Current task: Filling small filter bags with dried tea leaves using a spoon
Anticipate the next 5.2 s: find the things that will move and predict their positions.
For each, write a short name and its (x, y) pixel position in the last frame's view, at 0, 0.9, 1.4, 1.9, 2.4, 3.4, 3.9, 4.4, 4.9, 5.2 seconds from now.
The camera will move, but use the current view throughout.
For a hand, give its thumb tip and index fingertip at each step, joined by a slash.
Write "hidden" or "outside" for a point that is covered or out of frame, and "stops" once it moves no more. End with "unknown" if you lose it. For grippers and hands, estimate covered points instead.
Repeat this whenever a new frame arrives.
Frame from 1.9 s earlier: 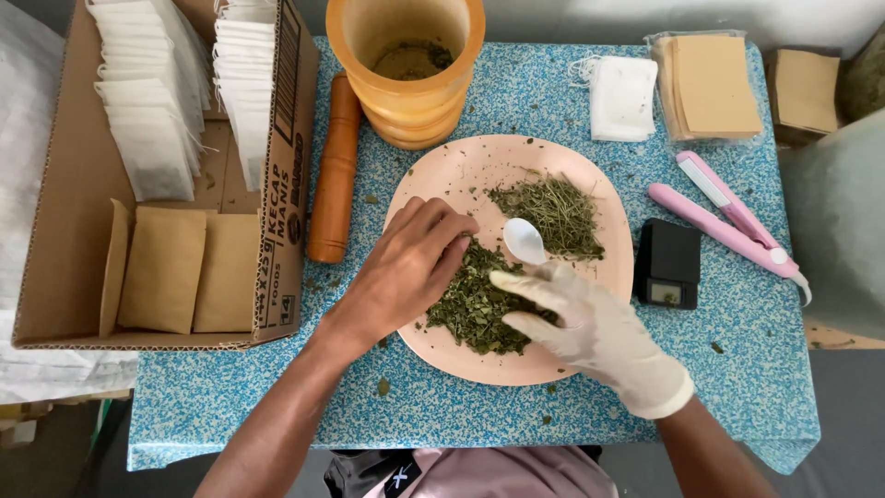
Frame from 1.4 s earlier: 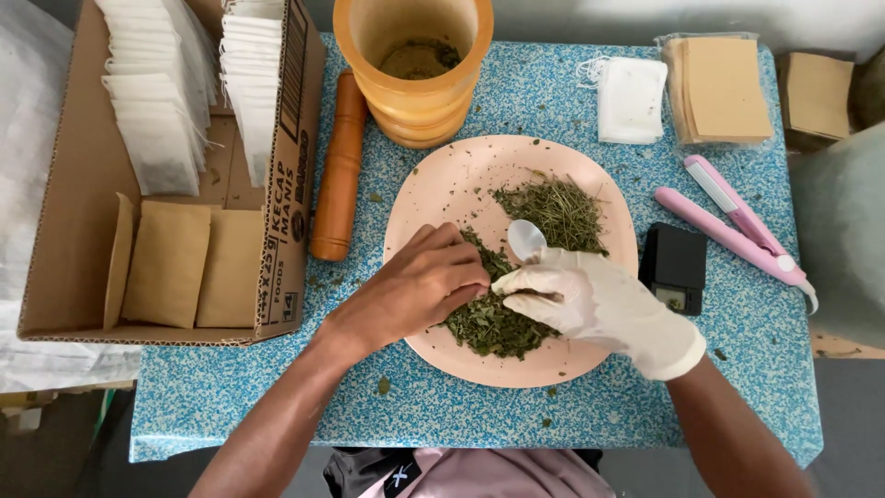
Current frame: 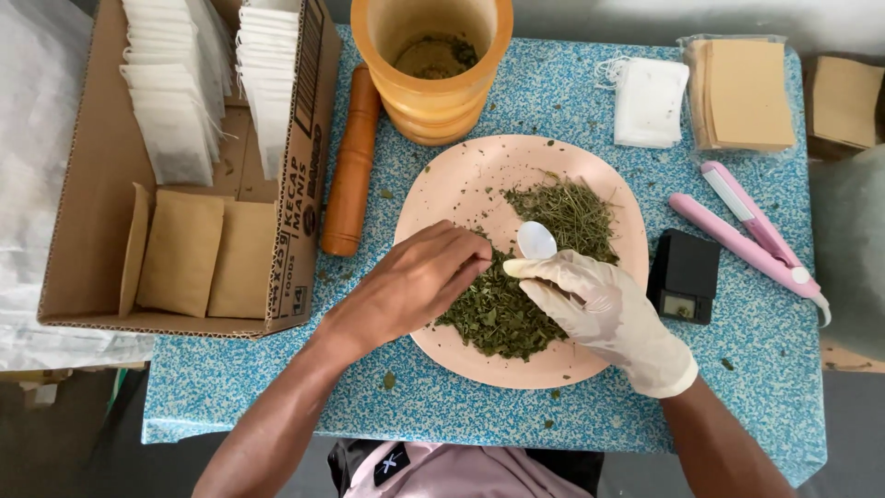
left hand: (483, 268)/(492, 264) (492, 263)/(504, 256) (486, 255)/(506, 245) (503, 304)/(504, 293) (504, 278)/(514, 277) (497, 266)/(509, 263) (497, 289)/(498, 288) (504, 272)/(510, 271) stops
right hand: (524, 285)/(511, 270) (570, 250)/(559, 246) (580, 240)/(573, 228) (527, 307)/(515, 291) (534, 290)/(530, 267) (607, 217)/(614, 194) (549, 256)/(541, 238) (527, 284)/(520, 265) stops

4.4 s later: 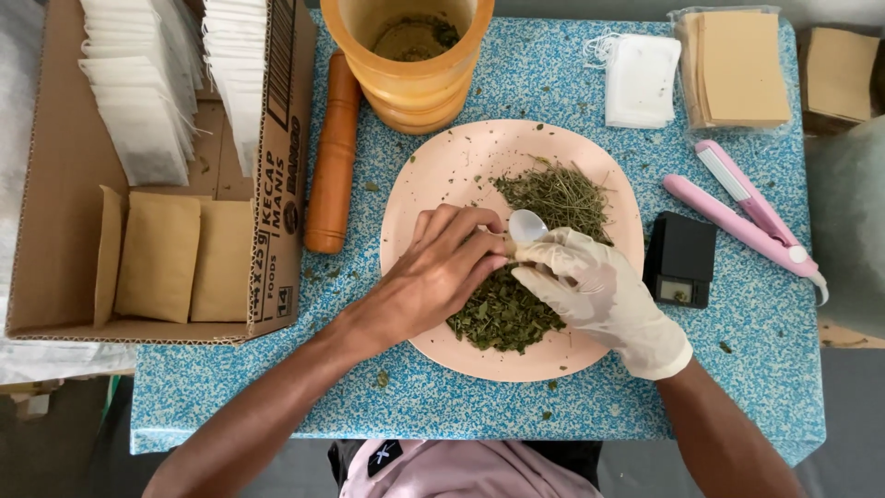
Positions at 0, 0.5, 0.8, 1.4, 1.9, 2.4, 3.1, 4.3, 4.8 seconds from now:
left hand: (496, 262)/(503, 261) (501, 262)/(502, 264) (499, 265)/(501, 265) (507, 276)/(496, 266) (499, 275)/(497, 272) (500, 281)/(502, 265) (493, 276)/(492, 277) (474, 305)/(489, 303) (478, 285)/(488, 286)
right hand: (520, 274)/(513, 254) (518, 264)/(515, 249) (517, 269)/(513, 251) (515, 272)/(514, 250) (519, 265)/(513, 249) (519, 266)/(519, 250) (529, 252)/(532, 237) (519, 300)/(512, 288) (521, 302)/(507, 288)

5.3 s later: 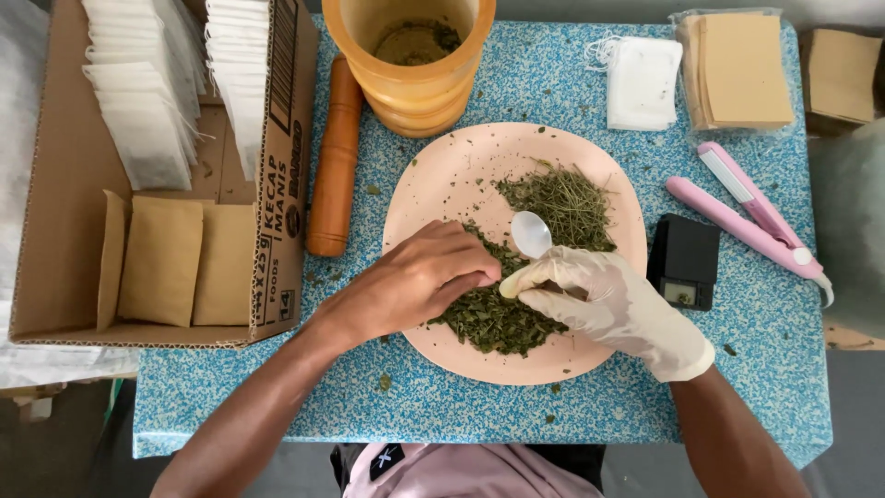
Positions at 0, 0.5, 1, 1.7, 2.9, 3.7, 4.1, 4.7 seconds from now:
left hand: (484, 281)/(498, 285) (495, 281)/(517, 277) (494, 281)/(513, 281) (498, 283)/(511, 282) (498, 268)/(518, 247) (499, 266)/(497, 261) (499, 339)/(488, 311) (484, 321)/(489, 316)
right hand: (521, 296)/(510, 291) (519, 291)/(514, 277) (513, 295)/(521, 280) (509, 293)/(522, 281) (521, 270)/(526, 253) (628, 196)/(631, 182) (543, 260)/(543, 244) (516, 314)/(502, 296)

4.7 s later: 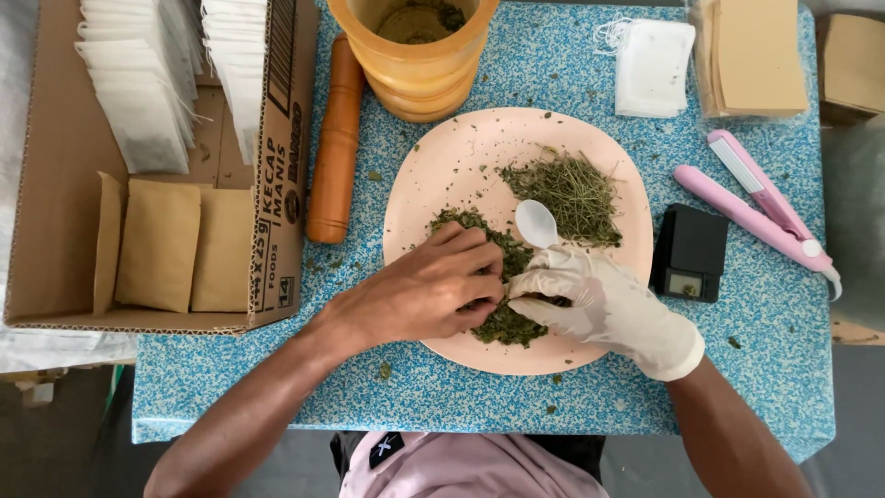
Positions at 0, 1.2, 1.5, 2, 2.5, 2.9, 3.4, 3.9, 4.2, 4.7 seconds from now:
left hand: (486, 311)/(491, 306) (491, 274)/(505, 270) (489, 267)/(500, 262) (491, 269)/(502, 264) (479, 258)/(491, 253) (492, 269)/(503, 265) (498, 274)/(509, 276) (465, 221)/(463, 218) (444, 241)/(449, 239) (442, 239)/(458, 247)
right hand: (519, 304)/(504, 286) (522, 267)/(523, 258) (521, 264)/(522, 254) (515, 271)/(520, 256) (516, 284)/(515, 265) (513, 271)/(514, 256) (521, 268)/(517, 258) (612, 194)/(612, 173) (629, 179)/(629, 165) (592, 195)/(596, 179)

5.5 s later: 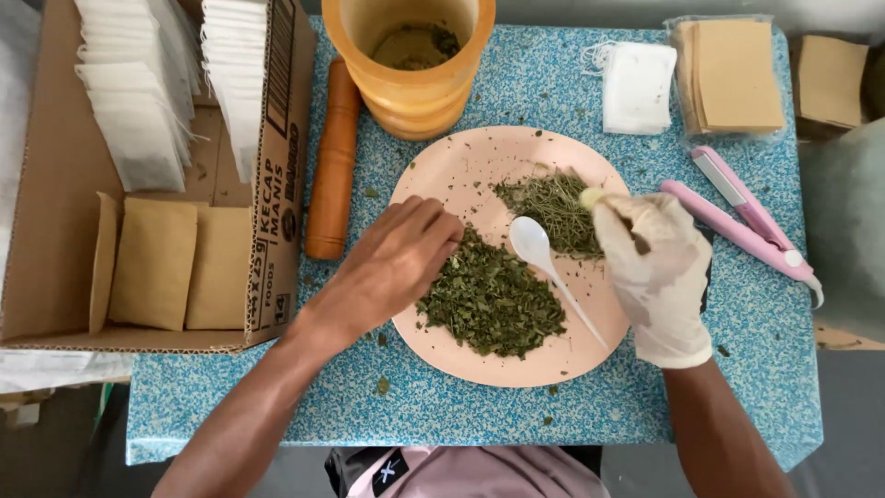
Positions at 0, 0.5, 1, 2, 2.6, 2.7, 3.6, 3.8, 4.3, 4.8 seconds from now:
dried green tea leaves: (489, 296) (503, 300) (498, 296) (492, 304) (495, 310) (503, 309) (496, 306) (494, 306) (504, 309) (502, 307)
left hand: (446, 244)/(461, 241) (465, 299)/(482, 301) (462, 326)/(456, 329) (475, 291)/(492, 284) (493, 291)/(501, 285) (482, 283)/(490, 273) (470, 274)/(480, 277) (462, 263)/(480, 263) (502, 291)/(504, 283) (483, 263)/(487, 260)
right hand: (587, 209)/(596, 207) (553, 253)/(541, 238) (552, 319)/(543, 311) (526, 333)/(523, 314) (517, 296)/(508, 283) (548, 267)/(541, 254) (530, 302)/(517, 289) (530, 291)/(517, 273) (519, 285)/(518, 266) (573, 230)/(574, 218)

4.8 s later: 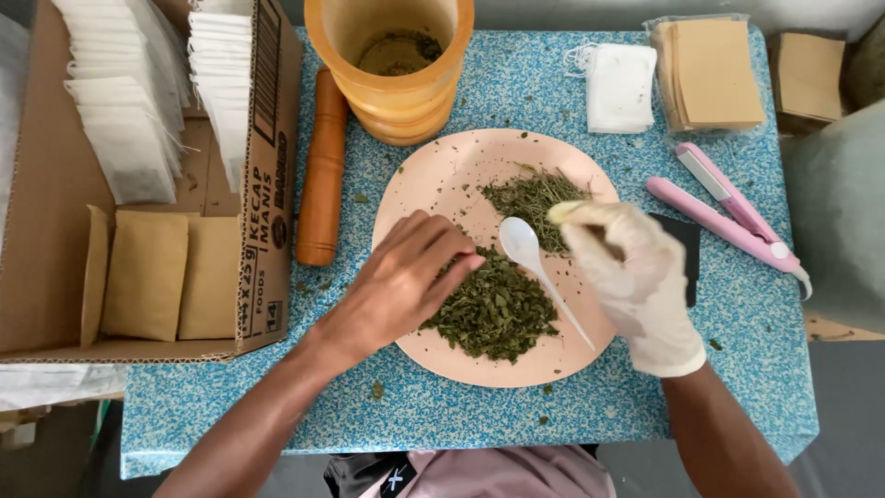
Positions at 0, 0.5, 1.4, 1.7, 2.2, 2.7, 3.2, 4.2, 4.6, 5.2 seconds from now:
left hand: (473, 263)/(478, 260) (474, 290)/(483, 289) (476, 314)/(485, 309) (473, 305)/(483, 300) (473, 302)/(483, 299) (467, 300)/(472, 297) (462, 273)/(469, 276) (478, 287)/(480, 285) (472, 289)/(476, 281) (450, 264)/(461, 260)
right hand: (561, 228)/(561, 216) (563, 235)/(546, 224) (514, 285)/(499, 277) (508, 298)/(492, 281) (500, 295)/(489, 282) (503, 284)/(498, 273) (588, 210)/(591, 191) (504, 278)/(498, 268) (586, 205)/(595, 186) (495, 300)/(495, 282)

